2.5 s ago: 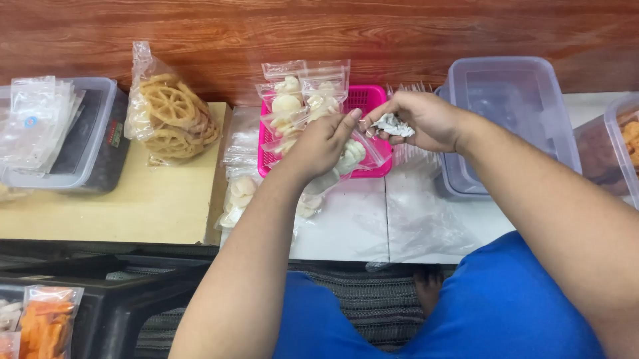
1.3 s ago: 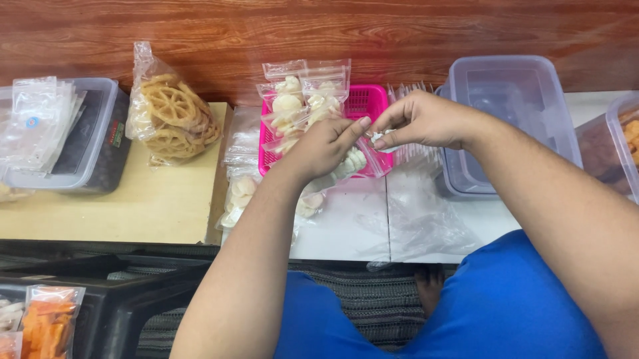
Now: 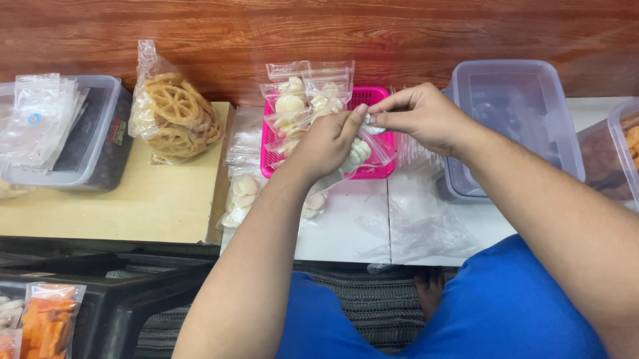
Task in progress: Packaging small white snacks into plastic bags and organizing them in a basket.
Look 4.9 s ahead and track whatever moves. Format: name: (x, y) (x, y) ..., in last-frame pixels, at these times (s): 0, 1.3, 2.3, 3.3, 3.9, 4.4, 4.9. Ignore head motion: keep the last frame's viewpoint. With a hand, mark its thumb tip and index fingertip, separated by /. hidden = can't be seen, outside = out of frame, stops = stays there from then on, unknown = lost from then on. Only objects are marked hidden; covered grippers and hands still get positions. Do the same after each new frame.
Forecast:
crumpled white tissue: (372, 123) (375, 130) (373, 130) (367, 121) (374, 138) (372, 136) (376, 140)
small zip bag of white snacks: (356, 153) (352, 148) (357, 154) (352, 150) (346, 149) stops
left hand: (364, 109)/(363, 137) (355, 105)/(355, 133) (364, 113)/(357, 144) (353, 107)/(351, 138) (346, 103)/(345, 134) stops
right hand: (369, 121)/(365, 108) (380, 133)/(371, 120) (374, 132)/(362, 122) (368, 123)/(361, 109) (381, 145)/(368, 129) (378, 137)/(366, 123) (383, 141)/(370, 128)

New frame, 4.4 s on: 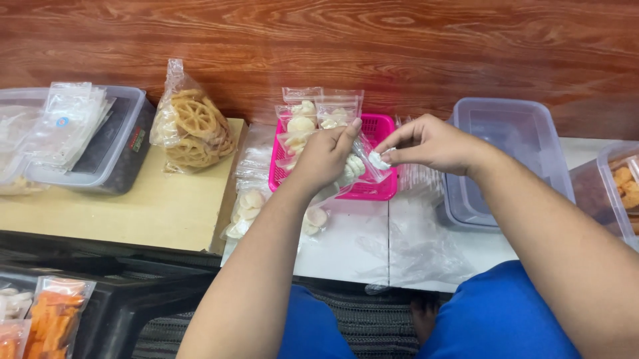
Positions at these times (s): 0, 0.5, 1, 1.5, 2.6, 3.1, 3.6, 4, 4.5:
crumpled white tissue: (378, 160) (382, 164) (381, 154) (408, 129) (375, 171) hidden hidden hidden hidden
small zip bag of white snacks: (352, 168) (352, 168) (362, 172) (346, 148) (343, 166) (333, 171) (322, 170) (347, 167) (347, 167)
small zip bag of white snacks: hidden hidden hidden hidden (324, 137) (324, 137) (324, 137) (339, 136) (339, 126)
left hand: (355, 127)/(350, 155) (355, 128)/(351, 156) (369, 129)/(364, 161) (332, 105)/(336, 140) (306, 195)/(309, 174) (296, 170)/(298, 168) (312, 196)/(308, 145) (337, 196)/(338, 114) (328, 182)/(337, 137)
right hand: (384, 161)/(374, 148) (389, 165)/(377, 153) (386, 156)/(377, 144) (405, 120)/(395, 119) (358, 185)/(361, 182) (345, 191)/(352, 188) (347, 193)/(339, 175) (369, 151)/(369, 119) (372, 158)/(378, 137)

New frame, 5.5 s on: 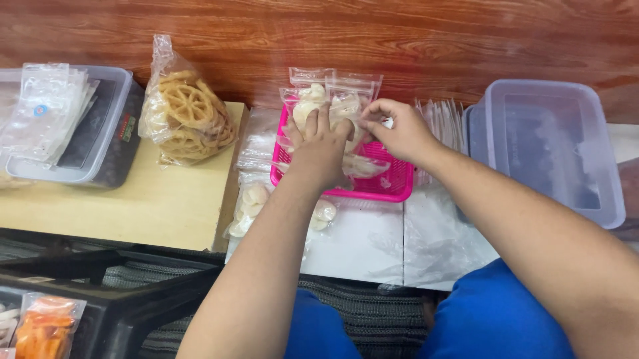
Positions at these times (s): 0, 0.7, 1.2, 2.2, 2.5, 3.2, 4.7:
crumpled white tissue: hidden (410, 152) (393, 158) (378, 154) (377, 150) (377, 142) hidden
small zip bag of white snacks: (363, 168) (363, 168) (363, 169) (332, 179) (332, 179) (338, 176) (340, 176)
small zip bag of white snacks: (359, 135) hidden hidden (344, 158) (339, 156) stops
left hand: (349, 189)/(347, 142) (371, 185)/(355, 138) (353, 169)/(348, 137) (315, 183)/(322, 164) (319, 181)/(323, 173) (331, 172)/(332, 166) (315, 180)/(317, 170)
right hand: (367, 124)/(361, 115) (376, 129)/(379, 115) (387, 194)/(364, 144) (369, 161)/(351, 144) (364, 161)/(348, 142) (368, 149)/(351, 131) (368, 177)/(350, 148)

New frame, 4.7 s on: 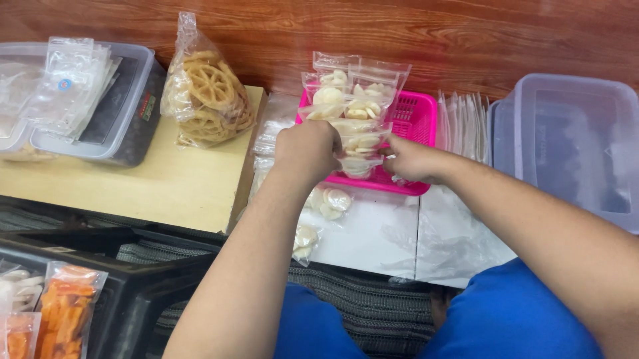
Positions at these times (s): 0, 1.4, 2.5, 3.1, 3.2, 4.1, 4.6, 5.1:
small zip bag of white snacks: (361, 141) (353, 139) (355, 139) (356, 135) (355, 135) (357, 129) (361, 112) (363, 112)
left hand: (335, 167)/(338, 157) (261, 83)/(286, 129) (255, 85)/(286, 106) (261, 82)/(286, 101) (261, 81)/(287, 100) (329, 122)/(343, 113) (343, 108)/(351, 103) (346, 105)/(354, 100)
right hand: (388, 168)/(371, 137) (362, 182)/(378, 129) (372, 147)/(384, 96) (372, 137)/(386, 83) (372, 138)/(381, 90) (377, 141)/(389, 106) (366, 143)/(377, 100) (367, 149)/(383, 103)

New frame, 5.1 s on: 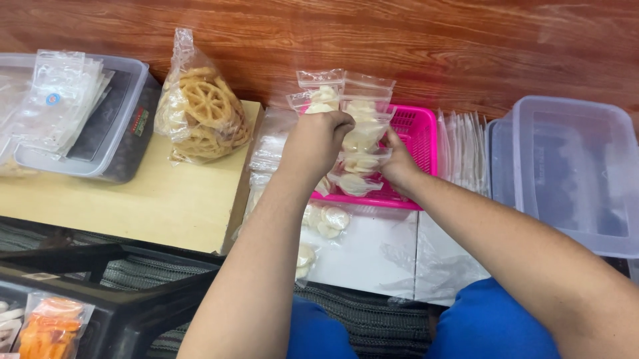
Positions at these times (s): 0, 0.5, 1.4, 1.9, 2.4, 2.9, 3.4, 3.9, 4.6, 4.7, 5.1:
small zip bag of white snacks: (363, 135) (370, 149) (363, 145) (358, 145) stops
small zip bag of white snacks: (326, 219) (326, 219) (326, 219) (326, 219) (326, 219) (326, 219) (326, 219) (326, 219) (327, 239) (337, 244) (428, 248)
left hand: (346, 127)/(354, 122) (356, 137)/(363, 133) (284, 101)/(272, 104) (278, 100)/(287, 138) (316, 123)/(273, 117) (329, 137)/(302, 109) (266, 128)/(248, 130) (279, 223)/(260, 218) (290, 250)/(262, 240) (314, 276)/(277, 269) (429, 252)/(400, 239)
right hand: (365, 167)/(382, 121) (361, 172)/(360, 145) (360, 158)/(363, 134) (362, 164)/(375, 123) (362, 166)/(376, 125) (372, 159)/(386, 125) (403, 154)/(395, 159) (344, 250)/(329, 218) (328, 269)/(359, 244) (341, 274)/(376, 255) (441, 277)/(448, 251)

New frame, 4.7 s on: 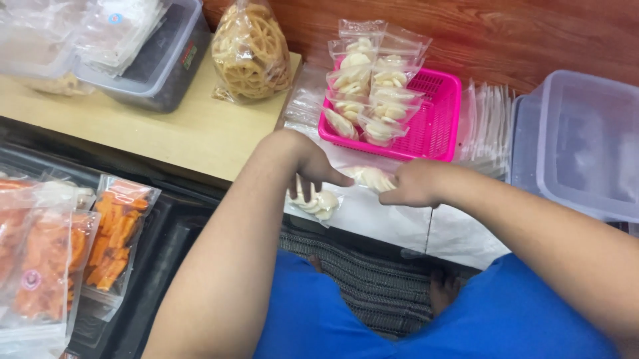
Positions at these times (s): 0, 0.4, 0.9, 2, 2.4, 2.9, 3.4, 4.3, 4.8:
crumpled white tissue: hidden hidden (579, 126) (543, 106) (539, 101) (545, 112) (524, 101) (531, 104) (540, 101)
small zip bag of white snacks: (370, 178) (459, 173) (477, 141) (494, 124) (493, 126) (480, 126) (467, 121) (474, 124) (479, 123)
left hand: (359, 184)/(316, 189) (477, 150)/(434, 171) (495, 114)/(485, 110) (525, 140)/(530, 132) (524, 143)/(531, 132) (510, 143)/(519, 134) (493, 141)/(496, 133) (496, 140)/(503, 127) (505, 137)/(514, 116)
right hand: (374, 200)/(403, 194) (475, 191)/(478, 182) (587, 135)/(559, 87) (537, 117)/(538, 96) (535, 110)/(530, 99) (531, 115)/(531, 93) (514, 109)/(516, 91) (520, 113)/(523, 98) (520, 109)/(530, 93)

